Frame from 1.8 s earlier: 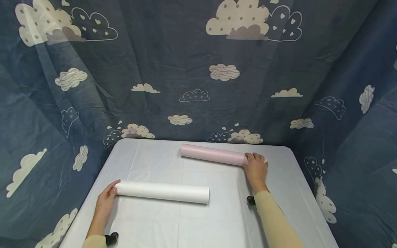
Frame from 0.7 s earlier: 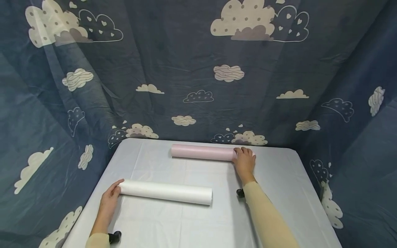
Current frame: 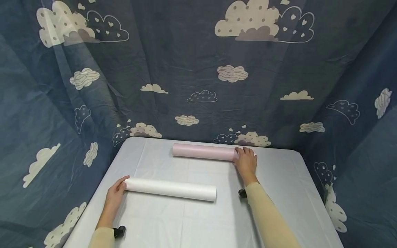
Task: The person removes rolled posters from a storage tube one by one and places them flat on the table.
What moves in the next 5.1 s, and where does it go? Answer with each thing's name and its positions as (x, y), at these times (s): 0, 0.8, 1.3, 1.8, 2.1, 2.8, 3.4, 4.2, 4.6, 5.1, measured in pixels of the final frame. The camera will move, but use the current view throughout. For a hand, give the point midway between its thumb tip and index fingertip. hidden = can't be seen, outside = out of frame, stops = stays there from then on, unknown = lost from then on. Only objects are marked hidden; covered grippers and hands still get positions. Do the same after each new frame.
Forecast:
white-backed racing poster: (170, 189) (183, 190) (193, 191) (201, 194) (201, 194) (201, 197) (203, 202) (210, 208) (215, 208) (210, 208)
left hand: (134, 179) (147, 179) (157, 180) (165, 183) (175, 176) (193, 194) (198, 206) (217, 218) (222, 216) (222, 215)
right hand: (240, 153) (234, 163) (227, 189) (234, 197) (233, 197) (233, 192) (229, 189) (221, 185) (222, 185) (219, 183)

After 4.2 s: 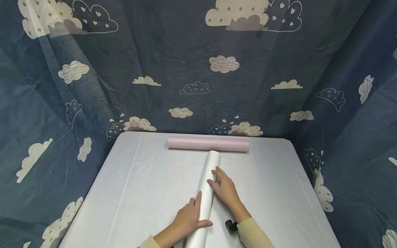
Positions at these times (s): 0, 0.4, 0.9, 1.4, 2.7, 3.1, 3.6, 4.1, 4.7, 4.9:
white-backed racing poster: (206, 196) (210, 197) (206, 196) (202, 196) (194, 196) (194, 197) (194, 197) (200, 197) (206, 199) (209, 199)
left hand: (213, 206) (217, 204) (217, 202) (213, 202) (206, 199) (205, 199) (209, 198) (213, 201) (217, 200) (218, 204)
right hand: (216, 175) (217, 175) (214, 173) (214, 177) (204, 187) (203, 186) (206, 187) (216, 187) (227, 187) (230, 190)

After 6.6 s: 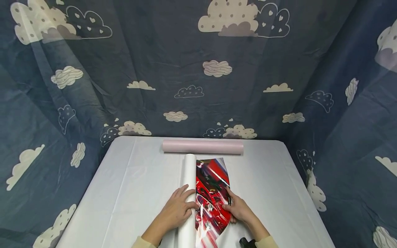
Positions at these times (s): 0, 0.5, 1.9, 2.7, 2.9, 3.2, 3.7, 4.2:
left hand: (201, 205) (199, 205) (189, 206) (184, 203) (185, 205) (181, 202) (178, 204) (170, 203)
right hand: (229, 194) (233, 193) (244, 190) (248, 190) (250, 191) (252, 191) (254, 191) (256, 192)

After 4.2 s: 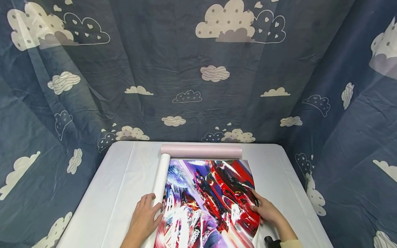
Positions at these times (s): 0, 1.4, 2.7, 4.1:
left hand: (168, 209) (144, 199) (141, 197) (139, 191)
right hand: (256, 196) (260, 197) (268, 192) (273, 198)

